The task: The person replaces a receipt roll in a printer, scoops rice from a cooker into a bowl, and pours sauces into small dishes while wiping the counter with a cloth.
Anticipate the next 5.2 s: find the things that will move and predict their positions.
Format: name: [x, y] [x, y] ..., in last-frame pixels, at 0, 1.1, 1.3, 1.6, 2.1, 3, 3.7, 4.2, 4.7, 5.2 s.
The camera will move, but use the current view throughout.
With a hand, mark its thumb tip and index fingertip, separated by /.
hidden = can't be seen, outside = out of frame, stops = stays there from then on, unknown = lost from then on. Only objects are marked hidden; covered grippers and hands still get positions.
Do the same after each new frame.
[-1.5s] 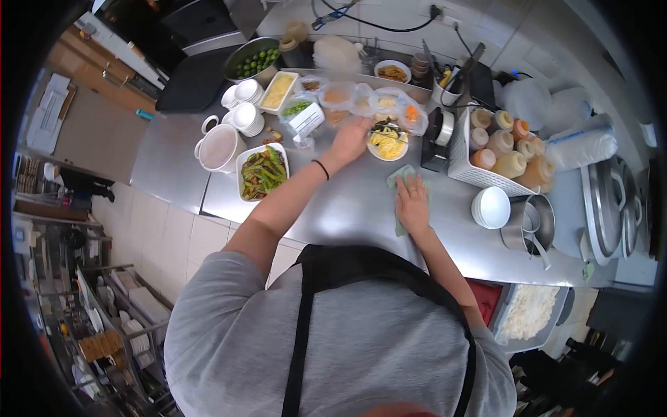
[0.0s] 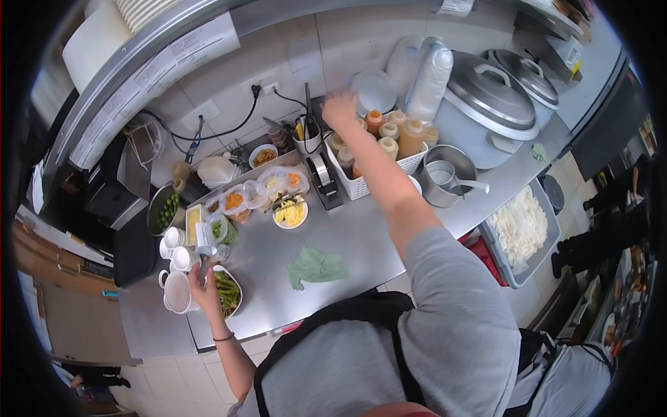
left hand: [209, 267]/[197, 261] [281, 257]/[271, 249] [320, 245]/[310, 239] [353, 218]/[345, 212] [394, 172]/[390, 164] [454, 129]/[452, 119] [455, 121]/[452, 115] [462, 130]/[459, 124] [482, 150]/[480, 145] [459, 191]/[458, 192]
right hand: [321, 106]/[328, 94] [451, 94]/[452, 80] [557, 115]/[559, 111] [538, 146]/[534, 147] [537, 141]/[528, 142] [538, 66]/[538, 63] [538, 58]/[537, 58] [544, 57]/[543, 53] [570, 117]/[568, 111] [515, 194]/[508, 187]

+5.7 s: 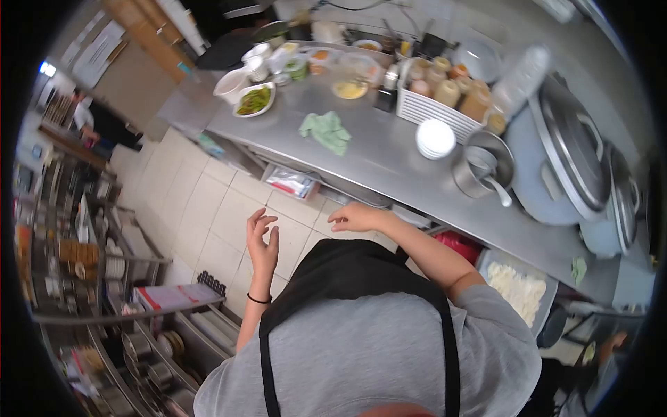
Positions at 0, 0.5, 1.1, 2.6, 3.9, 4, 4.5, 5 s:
green cleaning cloth: [325, 131] [325, 130] [307, 103] [286, 134] [343, 134] [299, 138] [271, 116] [271, 116]
square white bowl of green vegetables: [254, 100] [254, 100] [254, 100] [305, 98] stops
left hand: [276, 225]/[275, 218] [229, 238]/[228, 236] [235, 125]/[235, 123] [270, 103]/[285, 93] [271, 104]/[276, 96] [268, 120]/[275, 109] [217, 42]/[219, 39] outside
right hand: [337, 228]/[333, 219] [312, 137]/[310, 131] [300, 102]/[297, 96] [282, 108]/[282, 103] [326, 139]/[329, 134] [290, 133]/[291, 127] [281, 124]/[291, 118] [329, 148]/[348, 124]

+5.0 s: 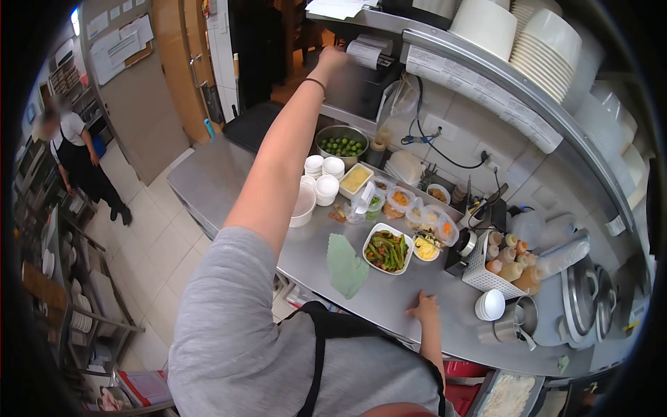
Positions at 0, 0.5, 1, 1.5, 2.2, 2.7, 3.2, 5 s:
printed order ticket: [365, 52] [376, 96] [366, 246] [550, 155] hidden hidden hidden hidden
printed order ticket: hidden [387, 131] [356, 217] [360, 226] [293, 260] [143, 288] [101, 242] hidden
left hand: [350, 54]/[345, 50] [369, 130]/[368, 132] [356, 211]/[353, 195] [353, 225]/[358, 216] [294, 270]/[293, 255] [140, 288]/[131, 274] [98, 241]/[98, 242] [98, 289]/[100, 291]
right hand: [407, 312]/[424, 288] [415, 260]/[438, 235] [381, 261]/[375, 245] [556, 164]/[558, 155] [316, 265]/[319, 239] [159, 283]/[146, 265] [106, 233]/[101, 234] unknown

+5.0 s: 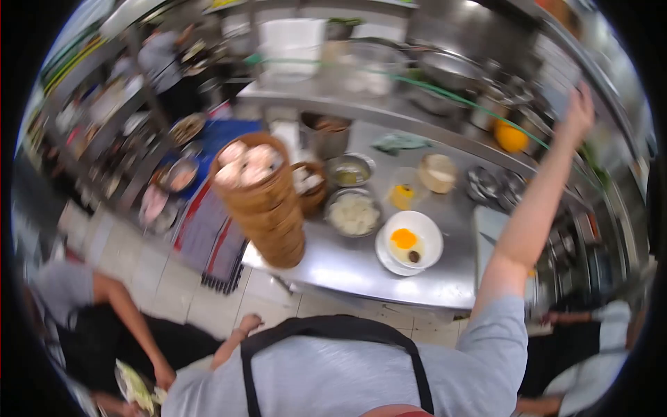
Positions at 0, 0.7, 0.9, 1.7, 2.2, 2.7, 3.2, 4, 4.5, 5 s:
left hand: [264, 321]/[258, 322] [238, 343]/[233, 341] [222, 359]/[220, 361] [158, 371]/[160, 373] [136, 357]/[139, 360] [79, 344]/[82, 347] [71, 355]/[72, 361] unknown
right hand: [572, 87]/[580, 82] [254, 307]/[243, 300] [201, 307]/[193, 303] [95, 286]/[93, 286] [65, 294]/[64, 296] [57, 286]/[56, 286] [46, 279]/[46, 281] unknown

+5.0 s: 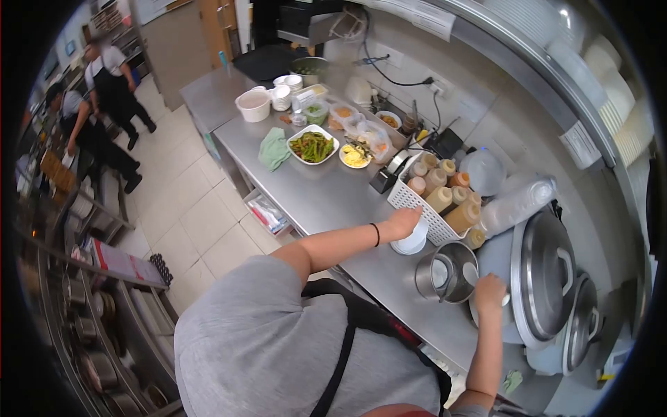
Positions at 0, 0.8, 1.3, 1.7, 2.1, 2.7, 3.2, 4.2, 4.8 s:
large steel rice cooker lid: [548, 275] [542, 269] [580, 294] [577, 308] [582, 305] stops
white plastic rice paddle: [482, 281] [574, 259] [605, 278] [602, 294] [602, 270] [545, 284] [554, 260] [555, 293] [565, 255]
left hand: [408, 219]/[413, 211] [406, 223]/[407, 214] [401, 224]/[400, 216] [402, 227]/[401, 219] [397, 224]/[397, 217] [399, 225]/[397, 217] [414, 222]/[412, 216] [529, 266]/[534, 264] [530, 267]/[536, 264]
right hand: [484, 282]/[484, 282] [569, 271]/[571, 264] [600, 286]/[604, 283] [598, 301]/[601, 299] [598, 278]/[603, 277] [533, 290]/[532, 288] [549, 263]/[548, 260] [545, 295]/[544, 297] [563, 254]/[562, 255]

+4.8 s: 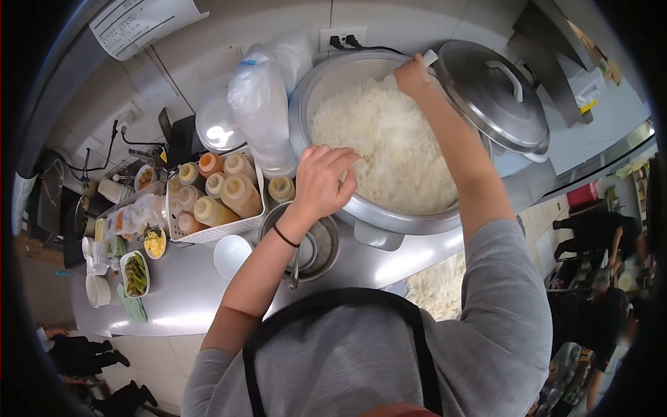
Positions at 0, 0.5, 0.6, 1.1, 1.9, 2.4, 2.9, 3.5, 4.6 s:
large steel rice cooker lid: [493, 96] [493, 96] [493, 96] [493, 96] [490, 94] [403, 136] [399, 133] [397, 128] [397, 128]
white plastic rice paddle: [409, 71] [408, 76] [409, 79] [402, 103] [509, 74] [436, 96] [421, 101] [295, 279] [248, 309]
left hand: [350, 169]/[355, 156] [348, 170]/[354, 159] [348, 170]/[353, 159] [347, 170]/[352, 160] [347, 171]/[349, 160] [362, 183]/[325, 123] [353, 179]/[327, 137] [256, 334]/[243, 318] [154, 371]/[154, 371]
right hand: [405, 73]/[407, 74] [401, 87]/[403, 87] [400, 92]/[402, 93] [403, 102]/[401, 101] [517, 79]/[521, 76] [453, 102]/[457, 79] [436, 104]/[436, 83] [332, 238]/[318, 220] [160, 318]/[156, 311]

